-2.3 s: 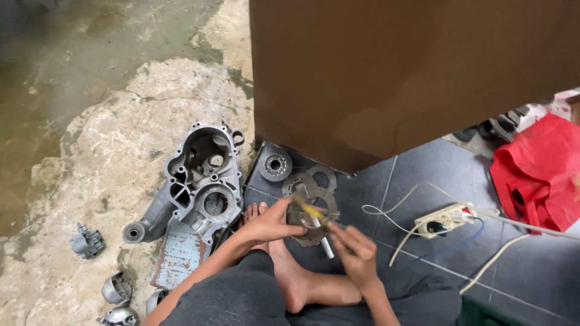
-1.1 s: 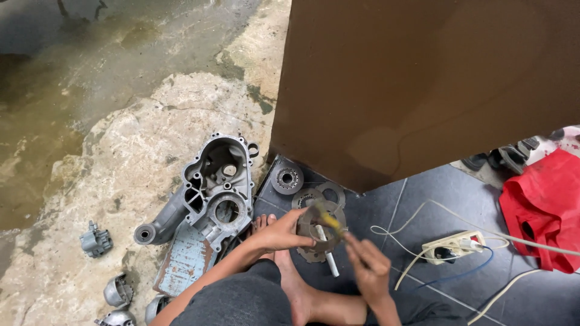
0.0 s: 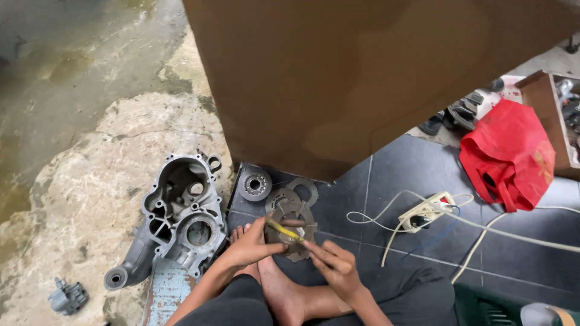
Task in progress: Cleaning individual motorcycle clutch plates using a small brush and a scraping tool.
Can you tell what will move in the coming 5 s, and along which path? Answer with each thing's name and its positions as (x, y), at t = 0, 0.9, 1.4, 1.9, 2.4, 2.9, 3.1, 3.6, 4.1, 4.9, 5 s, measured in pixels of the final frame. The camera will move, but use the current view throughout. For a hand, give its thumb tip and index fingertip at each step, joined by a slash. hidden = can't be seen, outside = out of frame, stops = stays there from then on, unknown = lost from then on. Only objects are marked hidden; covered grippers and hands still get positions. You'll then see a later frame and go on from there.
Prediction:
yellow-handled wire brush: (297, 238) (304, 235) (295, 239) (302, 233) (313, 222) (293, 241) (306, 225) (314, 221) (299, 245) (297, 245) (304, 233)
left hand: (280, 250)/(289, 219) (277, 251)/(273, 220) (279, 251)/(280, 223) (279, 250)/(279, 218) (278, 249)/(279, 217) (278, 249)/(283, 216) (277, 249)/(283, 217) (278, 249)/(279, 215) (276, 251)/(279, 216) (278, 252)/(291, 224) (277, 252)/(283, 221)
right hand: (314, 256)/(307, 240) (315, 254)/(310, 239) (311, 258)/(304, 242) (315, 251)/(310, 235) (313, 243)/(310, 228) (306, 256)/(301, 239) (314, 247)/(310, 230) (318, 246)/(316, 229) (313, 260)/(306, 245) (314, 259)/(307, 242) (318, 255)/(311, 238)

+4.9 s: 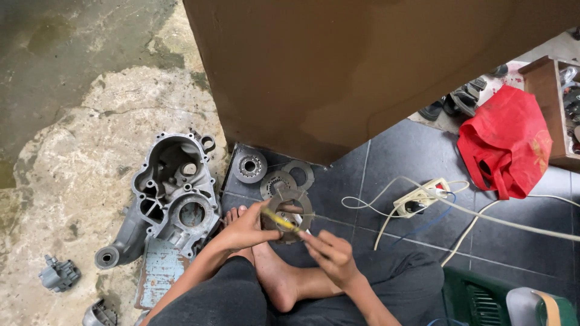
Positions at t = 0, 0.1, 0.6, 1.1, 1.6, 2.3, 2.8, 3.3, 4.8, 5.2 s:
yellow-handled wire brush: (295, 229) (302, 218) (295, 228) (302, 220) (298, 225) (307, 215) (297, 222) (294, 225) (310, 207) (295, 225)
left hand: (275, 236)/(288, 208) (274, 236)/(281, 205) (275, 235)/(277, 202) (274, 235)/(281, 202) (276, 235)/(272, 201) (275, 235)/(288, 206) (274, 234)/(280, 201) (273, 233)/(273, 203) (274, 233)/(280, 201) (275, 234)/(286, 205)
right hand: (311, 244)/(305, 227) (315, 240)/(309, 223) (312, 245)/(305, 229) (316, 237)/(311, 221) (311, 242)/(305, 227) (314, 238)/(310, 222) (312, 240)/(306, 224) (306, 241)/(301, 225) (314, 230)/(312, 214) (309, 243)/(304, 225)

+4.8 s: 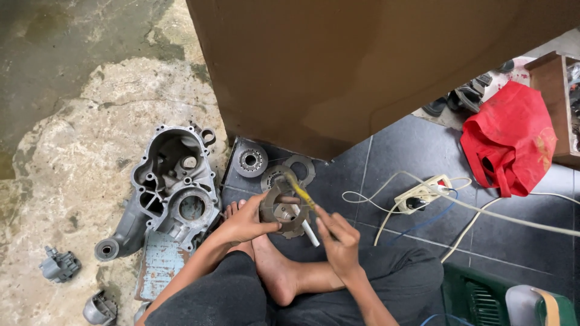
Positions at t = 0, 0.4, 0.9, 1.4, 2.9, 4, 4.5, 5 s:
yellow-handled wire brush: (310, 202) (295, 220) (303, 213) (309, 203) (295, 216) (295, 215) (287, 222) (306, 197)
right hand: (314, 225)/(312, 209) (309, 238)/(304, 221) (315, 232)/(312, 216) (315, 228)/(313, 211) (310, 233)/(306, 218) (305, 230)/(299, 218) (300, 233)/(295, 223) (314, 221)/(309, 210)

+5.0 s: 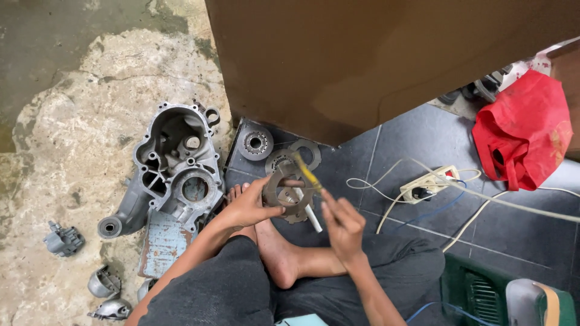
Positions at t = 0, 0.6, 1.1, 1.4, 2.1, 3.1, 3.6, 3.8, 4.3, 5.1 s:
yellow-handled wire brush: (315, 182) (310, 188) (306, 191) (314, 185) (302, 198) (309, 192) (305, 207) (315, 189) (307, 197) (299, 210)
right hand: (322, 208)/(317, 195) (314, 214)/(312, 197) (311, 214)/(307, 199) (319, 208)/(314, 198) (314, 212)/(309, 202) (317, 213)/(311, 202) (311, 228)/(309, 211) (317, 215)/(317, 199) (315, 215)/(310, 203) (312, 227)/(309, 211)

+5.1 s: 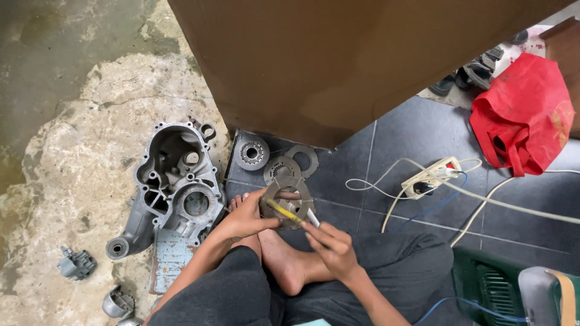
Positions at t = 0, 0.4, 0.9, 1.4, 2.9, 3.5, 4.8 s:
yellow-handled wire brush: (296, 219) (304, 214) (304, 212) (307, 200) (312, 201) (296, 216) (292, 213)
left hand: (276, 225)/(288, 195) (272, 226)/(285, 197) (274, 228)/(286, 201) (273, 228)/(282, 198) (277, 227)/(286, 200) (278, 231)/(297, 205) (287, 205)/(275, 187)
right hand: (310, 235)/(306, 219) (316, 235)/(311, 220) (316, 229)/(311, 215) (314, 226)/(310, 210) (321, 228)/(317, 211) (307, 235)/(302, 219) unknown

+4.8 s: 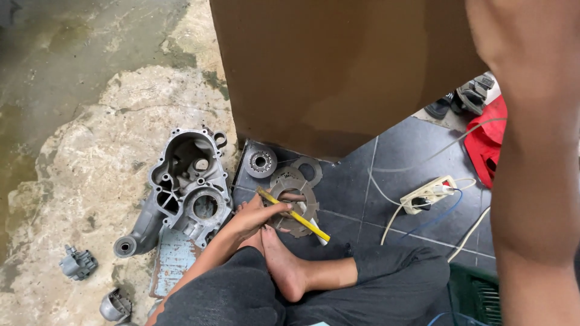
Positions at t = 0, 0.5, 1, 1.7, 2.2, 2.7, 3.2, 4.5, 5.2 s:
toothed ring-shaped clutch plate: (291, 202) (293, 204) (291, 202) (292, 205) (296, 213) (312, 209) (299, 202) (298, 207) (294, 212)
yellow-handled wire brush: (295, 216) (297, 216) (295, 213) (296, 212) (339, 197) (353, 198) (306, 217) (299, 217) (316, 202)
left hand: (291, 206)/(280, 191) (293, 205)/(287, 192) (288, 205)/(297, 199) (310, 221)/(294, 213) (294, 234)/(298, 216) (302, 228)/(300, 208) (292, 217)/(295, 212) (289, 219)/(291, 218) (287, 217)/(292, 219)

